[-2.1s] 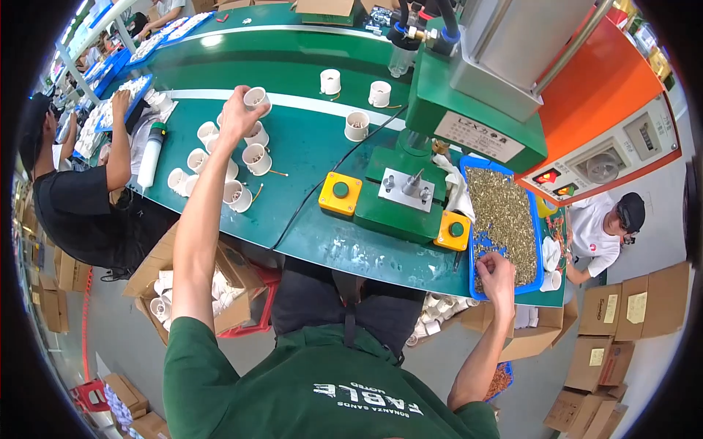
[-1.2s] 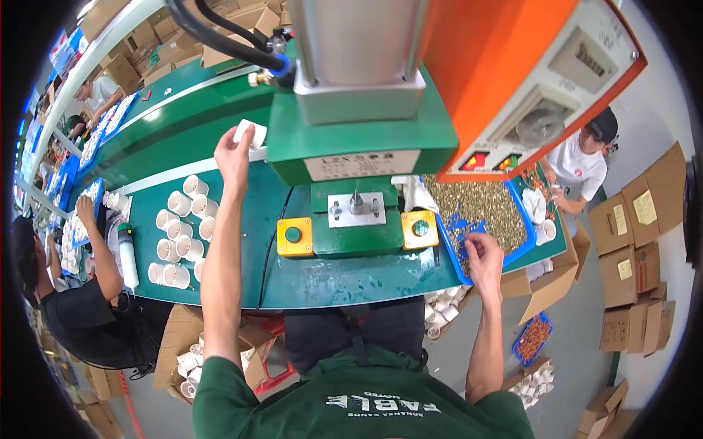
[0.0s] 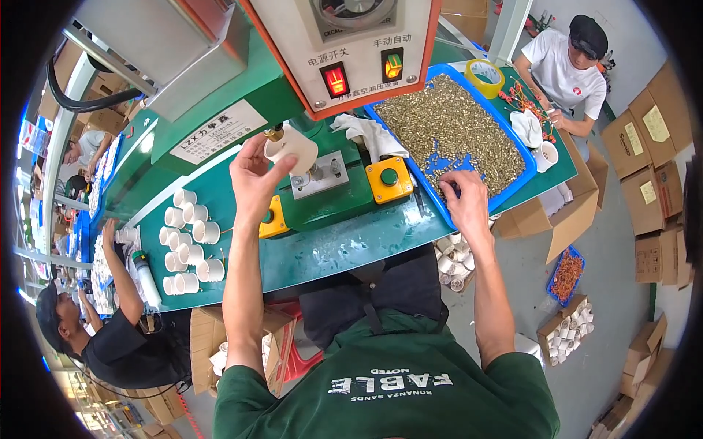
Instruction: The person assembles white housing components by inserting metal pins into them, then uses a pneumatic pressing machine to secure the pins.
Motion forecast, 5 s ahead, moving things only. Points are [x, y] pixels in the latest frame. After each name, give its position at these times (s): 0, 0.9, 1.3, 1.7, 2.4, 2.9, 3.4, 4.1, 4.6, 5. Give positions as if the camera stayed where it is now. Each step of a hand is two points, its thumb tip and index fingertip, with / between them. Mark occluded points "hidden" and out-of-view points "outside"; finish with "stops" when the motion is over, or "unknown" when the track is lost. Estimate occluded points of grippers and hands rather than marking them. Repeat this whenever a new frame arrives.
white cylindrical housing: [291, 149] [301, 160] [301, 160] [301, 160] [301, 160] [301, 160] [301, 160] [298, 153] [202, 206] [211, 191]
left hand: [292, 155]/[277, 127] [283, 223]/[272, 215] [285, 223]/[270, 216] [281, 224]/[263, 220] [279, 224]/[262, 220] [284, 226]/[272, 221] [286, 222]/[275, 221] [333, 158]/[291, 140] [226, 198]/[201, 195] [226, 192]/[211, 184]
right hand: [444, 183]/[446, 180] [402, 198]/[398, 187] [400, 190]/[398, 180] [371, 160]/[372, 153] [306, 148]/[310, 136] [352, 145]/[354, 138] [395, 189]/[396, 180] [457, 184]/[454, 168] [456, 171]/[456, 169] [458, 174]/[458, 172]

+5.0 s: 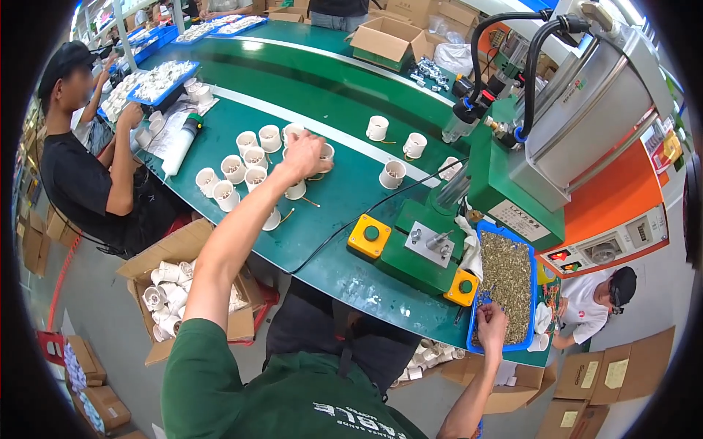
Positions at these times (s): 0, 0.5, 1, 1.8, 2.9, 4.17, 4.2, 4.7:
white cylindrical housing: [377, 128] [371, 127] [415, 208] [436, 212] [444, 229] stops
left hand: [326, 167]/[320, 148] [378, 139]/[364, 112] [409, 185]/[417, 187] [438, 221]/[436, 193] [357, 239]/[361, 226] [362, 244]/[360, 226] [362, 244]/[359, 227] [361, 242]/[362, 235]
right hand: [480, 312]/[481, 312] [479, 316]/[480, 316] [475, 314]/[476, 312] [476, 310]/[477, 308] [457, 298]/[462, 291] [456, 231]/[457, 229] [459, 232]/[460, 229] [454, 290]/[461, 286]

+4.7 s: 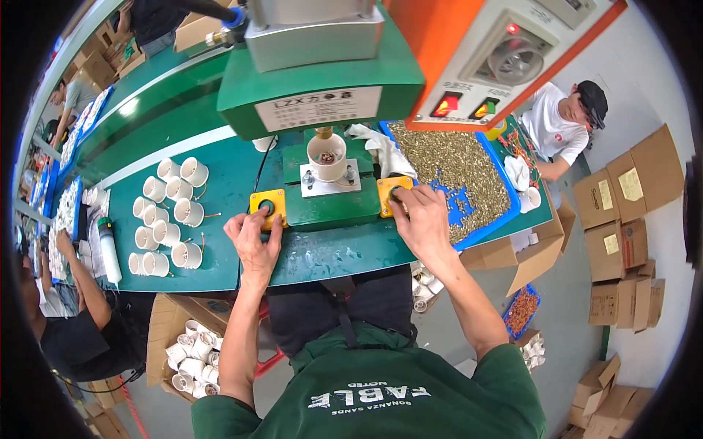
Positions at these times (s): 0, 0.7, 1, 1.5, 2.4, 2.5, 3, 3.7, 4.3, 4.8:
white cylindrical housing: [326, 157] [319, 154] [309, 148] [147, 188] [149, 190] [152, 192] [155, 187] [158, 194] stops
white cylindrical housing: [245, 100] [245, 100] [245, 100] [245, 100] [245, 100] [245, 100] [245, 100] [234, 103] [264, 152] [305, 148]
left hand: [277, 219]/[268, 215] [332, 166]/[305, 141] [334, 157]/[300, 134] [159, 180]/[139, 178] [163, 187]/[144, 190] [165, 189]/[146, 190] [166, 183]/[147, 181] [243, 109]/[211, 95] [247, 130]/[256, 125] [293, 133]/[302, 128]
right hand: [394, 204]/[399, 196] [447, 212]/[448, 202] [449, 214]/[449, 210] [452, 216]/[452, 209] [453, 218]/[453, 214] [452, 217]/[452, 214] [455, 214]/[456, 213] [455, 220]/[456, 218] [450, 211]/[451, 209] [450, 210]/[452, 208]

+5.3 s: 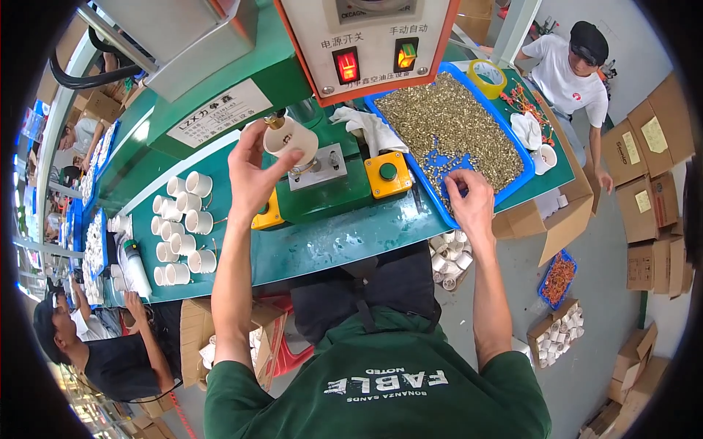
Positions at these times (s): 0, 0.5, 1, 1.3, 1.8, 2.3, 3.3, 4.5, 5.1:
white cylindrical housing: [290, 143] [304, 151] [304, 151] [304, 151] [304, 151] [304, 151] [304, 151] [304, 151] [302, 144]
left hand: [300, 149]/[280, 123] [280, 209]/[267, 199] [292, 208]/[279, 205] [291, 207]/[272, 202] [285, 212]/[264, 205] [286, 212]/[265, 205] [288, 212]/[268, 206] [289, 205]/[271, 202] [334, 152]/[296, 131]
right hand: [450, 180]/[452, 179] [399, 197]/[398, 189] [414, 183]/[407, 170] [415, 168]/[415, 162] [341, 136]/[340, 122] [322, 134]/[326, 118] [323, 138]/[324, 124] [403, 188]/[402, 180] [461, 186]/[461, 178]

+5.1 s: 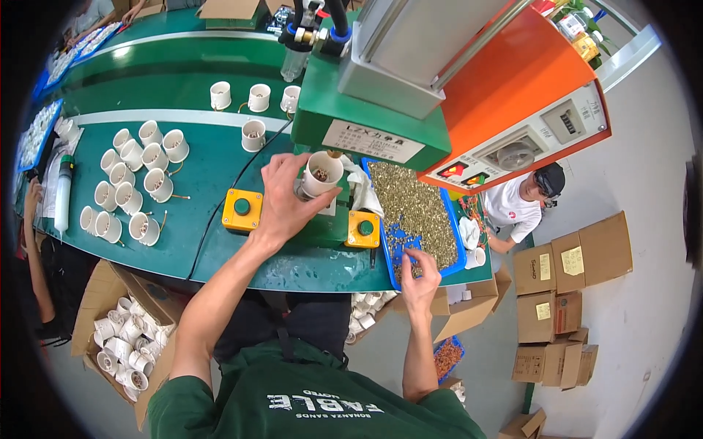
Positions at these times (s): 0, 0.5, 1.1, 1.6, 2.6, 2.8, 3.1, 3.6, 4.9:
white cylindrical housing: [322, 175] [223, 178] hidden hidden [170, 170] stops
white cylindrical housing: [221, 95] [221, 95] [221, 95] [214, 86] [343, 169] [335, 168] [340, 172] [324, 164] [318, 179]
left hand: [332, 192]/[314, 158] [243, 184]/[219, 156] [214, 137]/[200, 90] [211, 83]/[201, 87] [295, 149]/[299, 140] [299, 165]/[295, 137] [302, 186]/[311, 140] [291, 152]/[296, 143] [248, 219]/[246, 206]
right hand: [407, 259]/[409, 253] [417, 258]/[421, 250] [415, 261]/[417, 260] [416, 258]/[418, 257] [408, 248]/[411, 246] [409, 247]/[412, 245] [408, 245]/[409, 242] [377, 242]/[380, 240] [364, 252]/[368, 246]

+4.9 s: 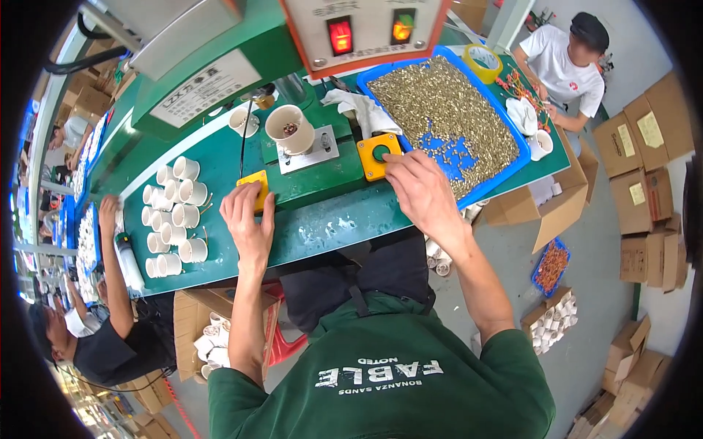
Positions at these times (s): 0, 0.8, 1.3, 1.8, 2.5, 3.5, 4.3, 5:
left hand: [269, 197]/[258, 188] [290, 194]/[271, 189] [281, 197]/[259, 190] [281, 198]/[258, 192] [282, 196]/[261, 190] [280, 198]/[262, 192] [274, 202]/[258, 196] [217, 300]/[204, 299]
right hand: [394, 179]/[393, 171] [408, 151]/[406, 146] [363, 123]/[360, 113] [309, 117]/[315, 108] [313, 119]/[306, 96] [378, 137]/[379, 123] [346, 152]/[347, 136] [368, 170]/[381, 148]

